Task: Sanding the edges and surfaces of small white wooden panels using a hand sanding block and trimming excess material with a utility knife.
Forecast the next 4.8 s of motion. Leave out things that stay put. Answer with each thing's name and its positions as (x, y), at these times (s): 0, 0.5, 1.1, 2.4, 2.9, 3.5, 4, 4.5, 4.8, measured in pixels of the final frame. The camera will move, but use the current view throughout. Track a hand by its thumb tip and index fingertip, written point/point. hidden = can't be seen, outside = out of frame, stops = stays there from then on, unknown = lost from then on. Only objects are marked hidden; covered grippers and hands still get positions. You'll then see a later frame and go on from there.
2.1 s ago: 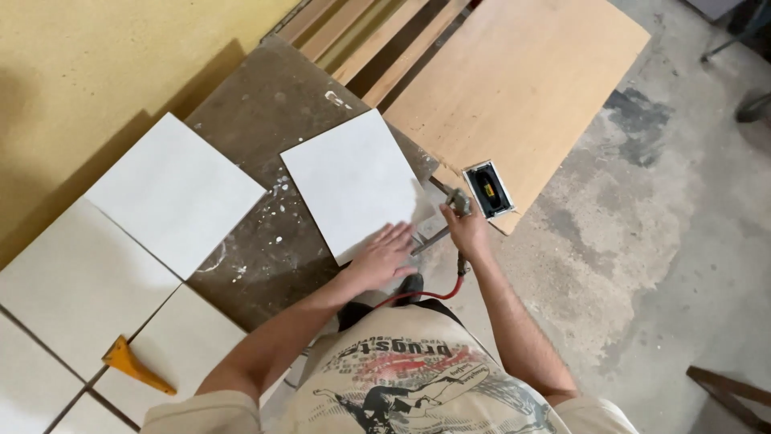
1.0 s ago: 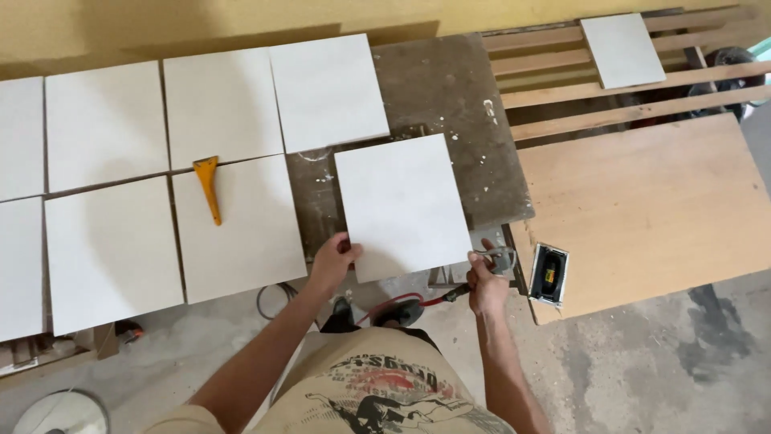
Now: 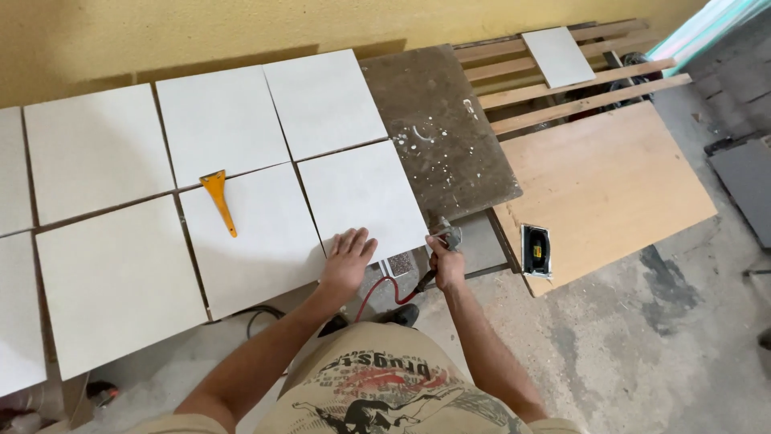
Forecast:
grey air blow gun with red hose: (447, 242) (450, 242) (499, 224) hidden (472, 187) (454, 153) (403, 152) (360, 157) (368, 155)
small white wooden panel: (558, 57) (558, 57) (558, 57) (582, 67) (606, 40) (521, 101) (489, 148) (483, 149) (479, 152)
left hand: (355, 270)/(375, 243) (364, 267)/(374, 242) (483, 266)/(460, 262) unknown
right hand: (428, 238)/(432, 251) (436, 234)/(431, 246) (542, 223)/(506, 219) (557, 72)/(565, 58) (604, 64)/(599, 51) (533, 154)/(531, 132) (456, 191)/(459, 169) (440, 192)/(453, 176) (540, 224)/(539, 233)

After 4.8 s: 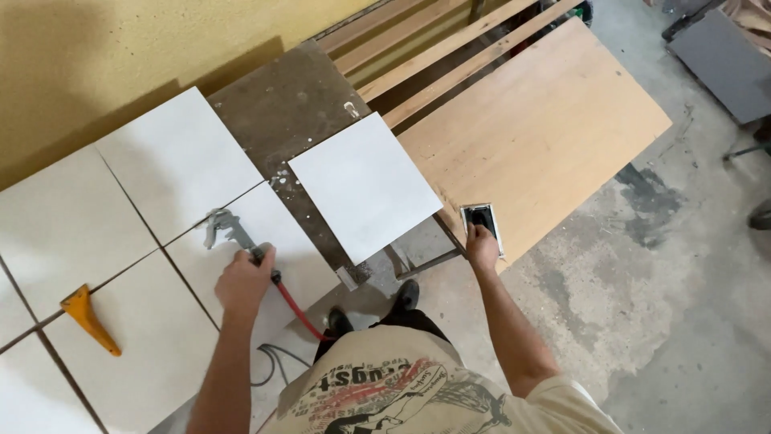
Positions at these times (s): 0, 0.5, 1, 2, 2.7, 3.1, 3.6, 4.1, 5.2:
black hand sanding block with pale sandpaper: (481, 228) (485, 219) (468, 226) (302, 261) (221, 365) (357, 291) (464, 337) (463, 338) (450, 313)
yellow razor scraper: (89, 318) (89, 318) (89, 318) (89, 318) (129, 276) (383, 320) (527, 381) (527, 368) (508, 342)
left hand: (273, 251)/(251, 268) (352, 210)/(341, 194) (374, 195)/(351, 158) (257, 274)/(276, 263) (159, 398)/(157, 369) (369, 315)/(342, 262) (499, 385)/(509, 330) (502, 380)/(508, 325) (487, 348)/(492, 300)
right hand: (467, 224)/(470, 231) (495, 212)/(499, 217) (547, 240)/(538, 238) (299, 234)/(291, 234) (142, 298)/(123, 267) (395, 349)/(393, 323) (523, 410)/(541, 385) (526, 395)/(543, 372) (507, 362)/(519, 339)

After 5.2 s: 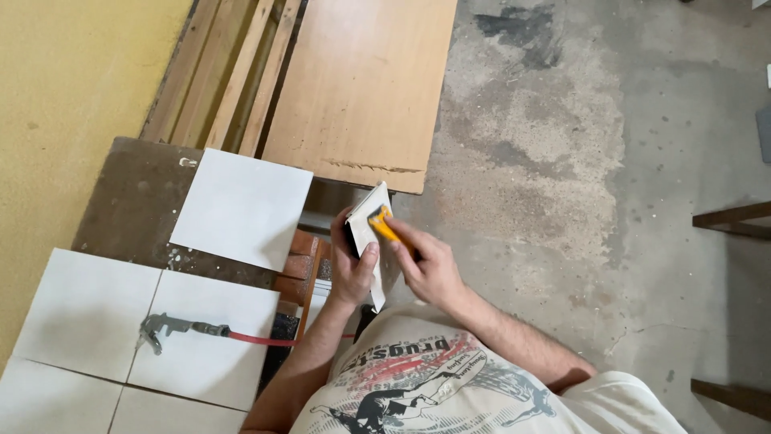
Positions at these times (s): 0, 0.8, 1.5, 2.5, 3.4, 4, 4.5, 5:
black hand sanding block with pale sandpaper: (369, 244) (371, 240) (370, 239) (371, 242) (343, 214) (372, 243) (369, 231) (374, 240)
yellow razor scraper: (385, 227) (385, 232) (377, 227) (384, 214) (421, 227) (404, 176) (379, 216) (385, 211)
left hand: (375, 245)/(355, 208) (353, 230)/(358, 203) (346, 231)/(351, 204) (356, 235)/(353, 206) (340, 206)/(354, 192) (350, 211)/(357, 206) (351, 198)/(360, 192) (353, 209)/(358, 201)
right hand: (389, 242)/(383, 218) (392, 252)/(385, 230) (385, 243)/(377, 221) (389, 225)/(382, 208) (411, 214)/(402, 220) (389, 195)/(397, 170) (387, 230)/(380, 211) (394, 218)/(387, 204)

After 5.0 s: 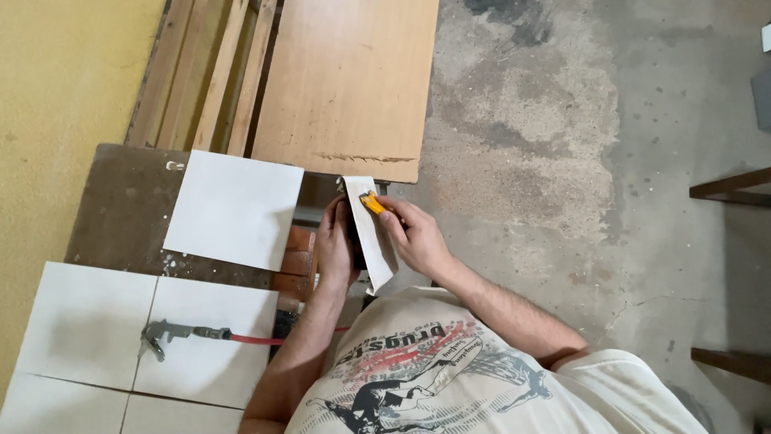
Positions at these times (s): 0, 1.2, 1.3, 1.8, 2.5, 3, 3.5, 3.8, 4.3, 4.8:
black hand sanding block with pale sandpaper: (367, 234) (367, 238) (366, 237) (367, 239) (362, 233) (367, 233) (375, 238) (351, 219) (362, 228) (372, 230)
yellow razor scraper: (375, 205) (366, 220) (365, 228) (366, 229) (378, 222) (381, 206) (388, 190) (391, 241) (390, 228) (393, 213)
left hand: (343, 204)/(349, 196) (344, 211)/(353, 205) (342, 209)/(351, 203) (345, 210)/(349, 201) (338, 204)/(352, 199) (342, 205)/(353, 200) (353, 207)/(361, 203) (328, 196)/(333, 192) (349, 217)/(353, 199) (362, 214)/(365, 203)
right hand: (386, 211)/(378, 197) (378, 229)/(371, 212) (377, 240)/(369, 224) (379, 238)/(371, 222) (388, 228)/(384, 216) (388, 212)/(385, 200) (395, 197)/(392, 188) (399, 250)/(390, 235) (396, 237)/(389, 221) (399, 223)/(395, 207)

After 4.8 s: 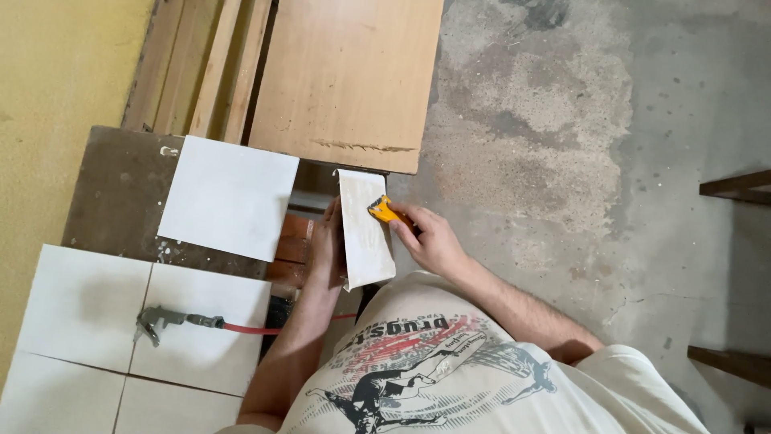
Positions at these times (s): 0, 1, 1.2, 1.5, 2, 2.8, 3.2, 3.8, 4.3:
black hand sanding block with pale sandpaper: (365, 228) (379, 238) (365, 246) (338, 299) (322, 282) (274, 180) (284, 123) (318, 160) (331, 189)
yellow razor scraper: (385, 212) (375, 187) (397, 148) stops
left hand: (354, 211)/(358, 199) (359, 206)/(362, 202) (335, 231)/(342, 223) (326, 285)/(329, 278) (319, 282)/(322, 283) (199, 205)/(180, 204) (194, 207)/(171, 208) (212, 197)/(191, 194) (281, 160)/(305, 162)
right hand: (392, 221)/(389, 205) (384, 195)/(378, 181) (399, 160)/(404, 145) (404, 153)/(406, 142) (319, 274)/(324, 285) (272, 175)/(271, 150) (283, 118)/(280, 122) (299, 135)/(301, 137) (365, 165)/(368, 166)

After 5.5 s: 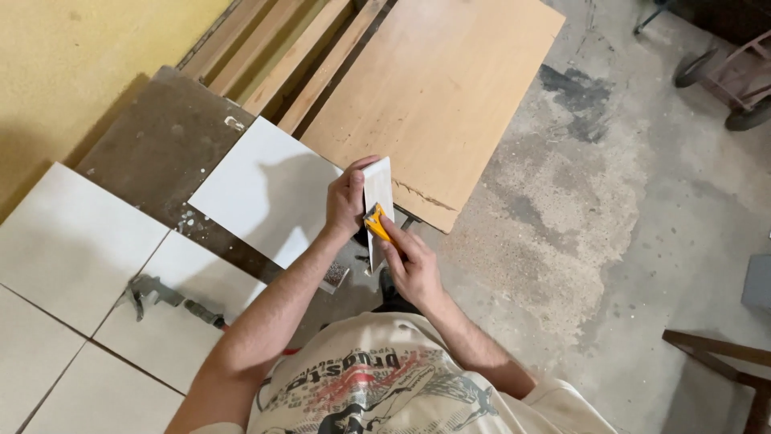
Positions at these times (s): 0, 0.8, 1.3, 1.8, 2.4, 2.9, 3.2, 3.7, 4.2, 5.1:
black hand sanding block with pale sandpaper: (377, 211) (375, 222) (371, 219) (370, 219) (391, 202) (318, 191) (278, 205) (311, 212) (322, 201) (315, 178)
yellow razor scraper: (378, 224) (380, 224) (445, 175) (444, 195) stops
left hand: (356, 173)/(377, 161) (364, 181)/(381, 170) (342, 157)/(370, 158) (330, 176)/(356, 179) (316, 214)/(319, 206) (224, 194)/(210, 185) (220, 195)/(197, 187) stops
right hand: (386, 244)/(383, 220) (385, 242)/(384, 219) (443, 182)/(449, 176) (397, 182)/(379, 195) (395, 191)/(393, 182) (317, 179)/(313, 154) (274, 198)/(268, 173) (306, 206)/(302, 183) (319, 190)/(315, 169) (308, 166)/(305, 147)

